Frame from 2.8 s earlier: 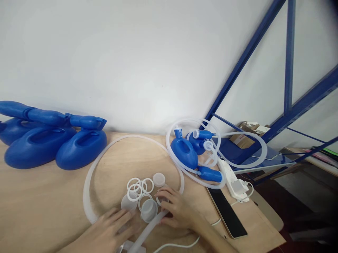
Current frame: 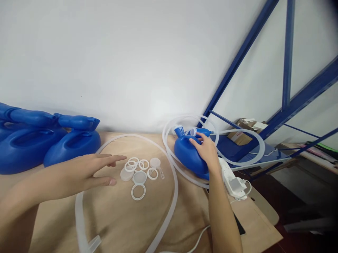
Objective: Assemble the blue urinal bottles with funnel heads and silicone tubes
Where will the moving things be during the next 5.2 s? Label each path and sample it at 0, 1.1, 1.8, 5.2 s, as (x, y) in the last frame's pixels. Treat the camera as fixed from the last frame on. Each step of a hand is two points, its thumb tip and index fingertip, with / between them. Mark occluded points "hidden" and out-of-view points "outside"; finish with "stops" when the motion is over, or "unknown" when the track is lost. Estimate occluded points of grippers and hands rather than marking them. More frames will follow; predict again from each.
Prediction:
blue urinal bottle: (190, 155) (198, 175) (198, 167) (186, 175)
silicone tube with cap and wire clamp: (172, 122) (188, 121) (191, 119) (147, 119)
left hand: (115, 177)/(125, 159) (172, 148)/(173, 151) (170, 134)/(171, 132) (89, 154)/(91, 152)
right hand: (191, 138)/(195, 133) (192, 163)/(185, 145) (195, 159)/(187, 138) (192, 125)/(193, 119)

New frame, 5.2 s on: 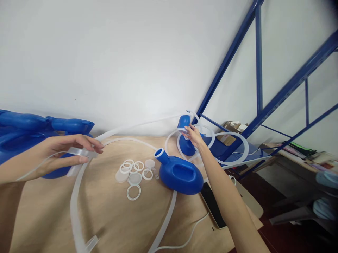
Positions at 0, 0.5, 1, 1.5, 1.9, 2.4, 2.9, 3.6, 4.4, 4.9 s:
blue funnel head: (184, 124) (166, 133) (166, 136) (173, 125) (158, 111) (162, 128) (158, 134) (149, 144) (149, 147) (152, 146)
silicone tube with cap and wire clamp: (143, 122) (149, 125) (158, 124) (182, 122) (171, 109) (176, 123) (174, 125) (171, 125) (172, 126) (178, 127)
translucent cap with strap: hidden (171, 141) (171, 142) (175, 129) (171, 130) (165, 133) (156, 139) (139, 150) (137, 155) (139, 155)
left hand: (88, 154)/(89, 153) (127, 162)/(128, 158) (141, 155)/(141, 151) (168, 130)/(166, 131) (165, 123)/(164, 124) (153, 136)/(151, 132) (144, 141)/(139, 132) (123, 140)/(124, 132) (147, 158)/(144, 141) (147, 154)/(148, 138)
right hand: (184, 127)/(185, 122) (170, 137)/(169, 132) (168, 136)/(167, 133) (173, 122)/(174, 121) (155, 119)/(155, 112) (163, 128)/(163, 126) unknown

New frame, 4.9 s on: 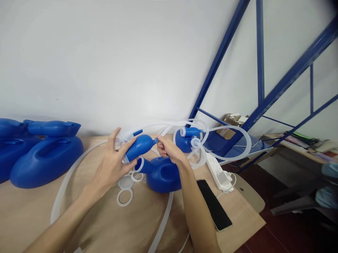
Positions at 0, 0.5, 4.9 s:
silicone tube with cap and wire clamp: (169, 124) (168, 122) (101, 58)
right hand: (155, 131)/(163, 146) (155, 135)/(156, 145) (194, 110)/(192, 108)

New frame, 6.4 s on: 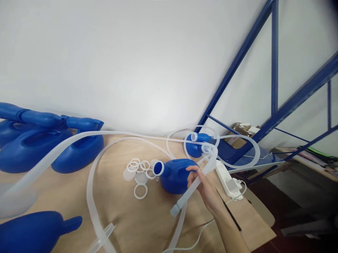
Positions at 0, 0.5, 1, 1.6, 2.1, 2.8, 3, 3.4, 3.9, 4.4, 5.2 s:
blue funnel head: hidden hidden (123, 181) (148, 154) (149, 152) (154, 144) (155, 143) (151, 154) (163, 141) (158, 146) (162, 140)
silicone tube with cap and wire clamp: (121, 133) (135, 138) (149, 137) stops
translucent cap with strap: hidden hidden (106, 170) (132, 149) (133, 148) (141, 138) (142, 137) (136, 153) (134, 154) (138, 156) (138, 161)
right hand: (197, 167)/(187, 172) (169, 217)/(162, 205) (133, 198)/(128, 155) (143, 162)/(145, 143) (146, 161)/(147, 143) (149, 151)/(154, 136) (150, 152)/(154, 136) (149, 165)/(146, 144) (161, 148)/(163, 134) (156, 153)/(157, 140) (158, 146)/(163, 134)

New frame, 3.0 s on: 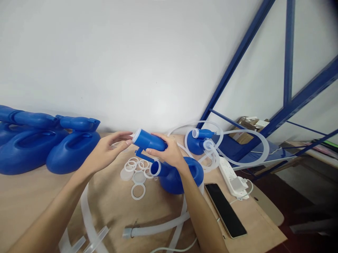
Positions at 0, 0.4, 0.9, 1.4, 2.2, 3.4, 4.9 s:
blue funnel head: (150, 142) (145, 153) (160, 139) (154, 145) (158, 138) (154, 149) (152, 153)
translucent cap with strap: (136, 136) (129, 153) (129, 153) (134, 155) (134, 161) (140, 192) (140, 192)
left hand: (132, 141)/(134, 136) (136, 165)/(131, 168) (134, 161)/(127, 164) (145, 154)/(143, 150) (144, 158)/(138, 161) (154, 181)/(148, 184) (160, 178)/(153, 177)
right hand: (144, 151)/(149, 134) (143, 165)/(139, 143) (157, 146)/(160, 131) (151, 152)/(153, 138) (154, 145)/(159, 131) (153, 156)/(152, 143) (154, 160)/(152, 147)

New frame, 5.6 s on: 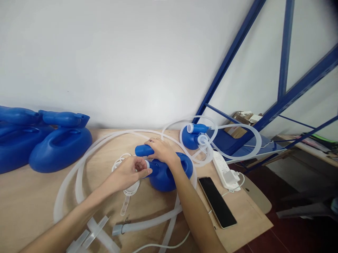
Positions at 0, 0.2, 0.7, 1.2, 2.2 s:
blue funnel head: (145, 150) (145, 150) (146, 149) (140, 154) (133, 144)
left hand: (153, 170)/(146, 172) (154, 171)/(145, 170) (152, 169)/(145, 170) (134, 154)/(129, 154) (122, 135)/(119, 142)
right hand: (148, 156)/(145, 145) (148, 156)/(145, 145) (149, 156)/(145, 145) (141, 157)/(139, 145) (178, 168)/(172, 143)

